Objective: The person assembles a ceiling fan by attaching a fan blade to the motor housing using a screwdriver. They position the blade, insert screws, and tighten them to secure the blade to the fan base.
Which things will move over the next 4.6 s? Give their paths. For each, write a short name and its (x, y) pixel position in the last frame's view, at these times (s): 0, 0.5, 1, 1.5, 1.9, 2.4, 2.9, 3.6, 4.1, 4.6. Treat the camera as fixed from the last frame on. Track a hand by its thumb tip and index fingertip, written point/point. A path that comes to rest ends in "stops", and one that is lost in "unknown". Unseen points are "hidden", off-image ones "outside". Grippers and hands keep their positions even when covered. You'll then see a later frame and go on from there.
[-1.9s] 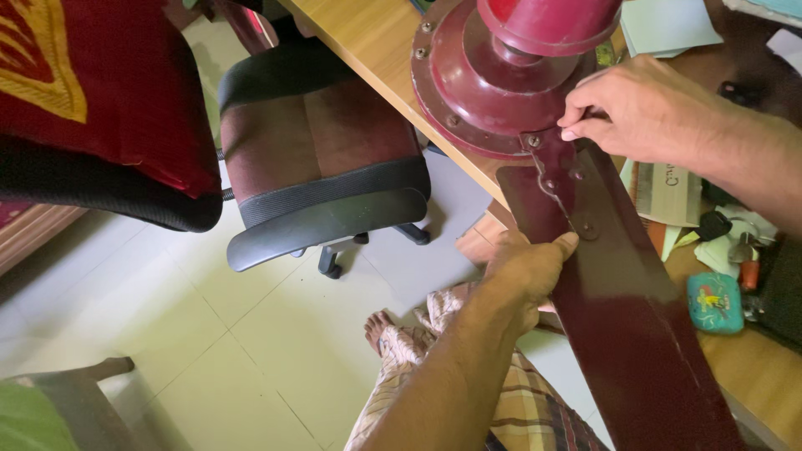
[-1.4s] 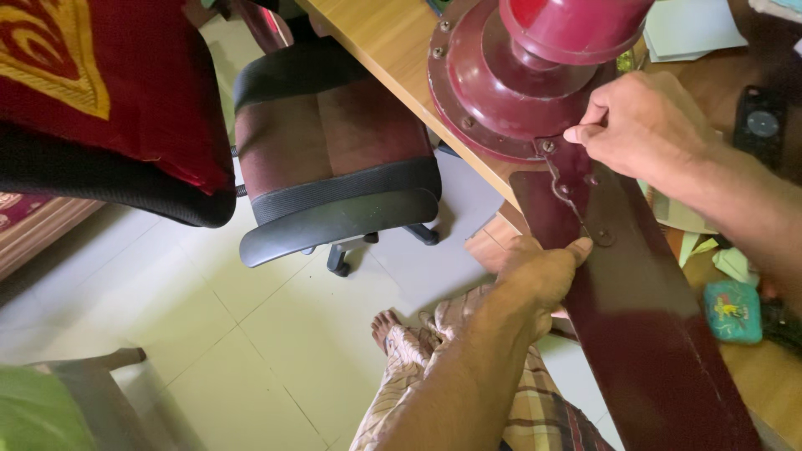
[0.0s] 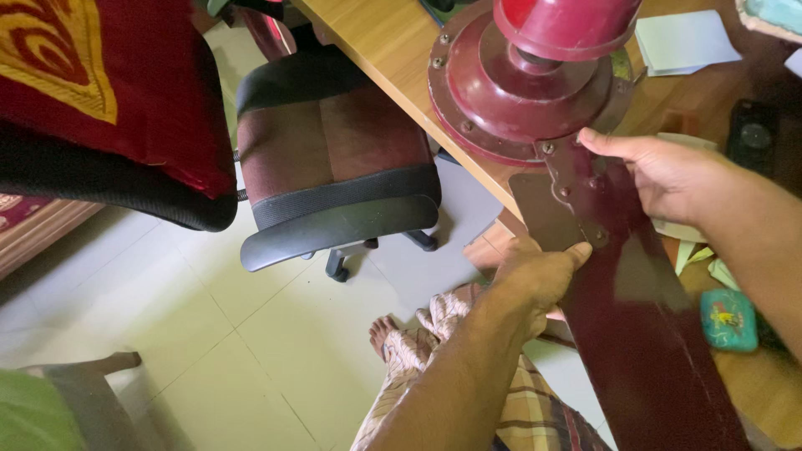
small metal screw: hidden hidden (577, 133) (591, 135) (601, 136) (590, 139) (593, 132) (598, 139) (589, 139) hidden
left hand: (588, 248)/(566, 248) (584, 248)/(547, 258) (584, 241)/(567, 256) (586, 248)/(548, 258) (582, 245)/(554, 265) (590, 250)/(555, 269) (589, 248)/(563, 270) (591, 248)/(559, 266) (589, 248)/(563, 267) (590, 249)/(569, 265)
right hand: (584, 137)/(573, 159) (589, 132)/(605, 141) (575, 146)/(583, 124) (653, 80)/(649, 71) (617, 137)/(612, 123) (601, 138)/(594, 124) (596, 141)/(606, 128) (607, 139)/(601, 129) (598, 139)/(597, 131) (592, 144)/(604, 143)

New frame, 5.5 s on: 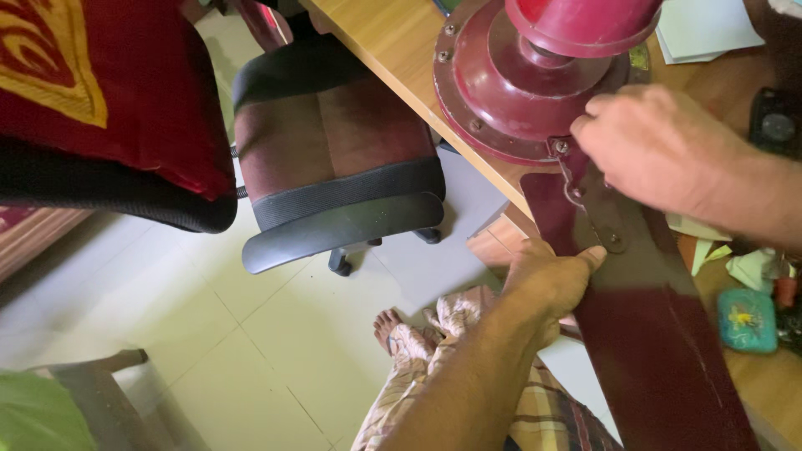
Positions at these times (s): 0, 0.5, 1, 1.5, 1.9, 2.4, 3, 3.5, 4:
left hand: (600, 251)/(562, 264) (594, 248)/(561, 266) (594, 243)/(572, 253) (592, 246)/(559, 267) (593, 249)/(568, 268) (596, 248)/(557, 266) (590, 245)/(571, 259) (591, 247)/(558, 262) (594, 245)/(576, 256)
right hand: (607, 152)/(602, 136) (586, 144)/(594, 145) (591, 132)/(594, 126) (580, 141)/(589, 131) (602, 145)/(592, 126) (584, 141)/(587, 123) (598, 138)/(604, 127) (584, 152)/(601, 141) (594, 142)/(594, 130)

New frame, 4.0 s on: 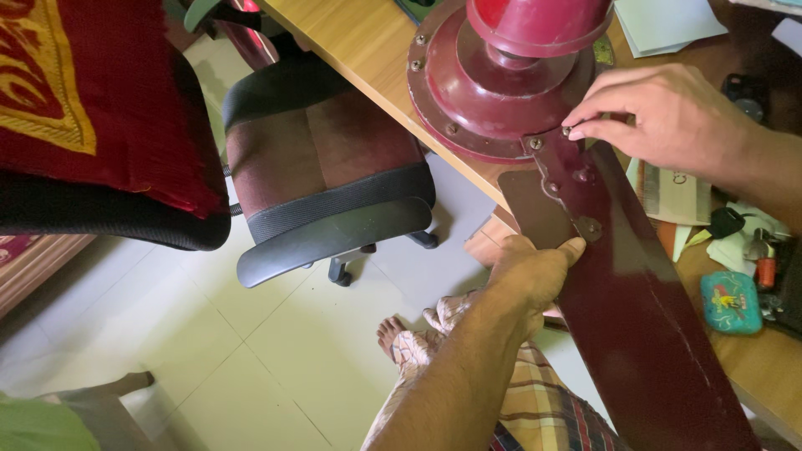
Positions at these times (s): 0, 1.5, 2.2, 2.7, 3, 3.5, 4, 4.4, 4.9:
red-handled screwdriver: hidden hidden (651, 141) outside outside (794, 62) (797, 62) (742, 33) outside
left hand: (582, 239)/(567, 251) (576, 247)/(559, 259) (570, 241)/(560, 248) (567, 237)/(564, 241) (568, 241)/(553, 230) (571, 234)/(557, 243) (574, 237)/(562, 244) stops
right hand: (577, 138)/(577, 126) (617, 183)/(593, 139) (663, 160)/(639, 134) (757, 59)/(765, 40) (724, 85)/(730, 68) (694, 92)/(702, 77) (700, 92)/(708, 73) (662, 80)/outside outside

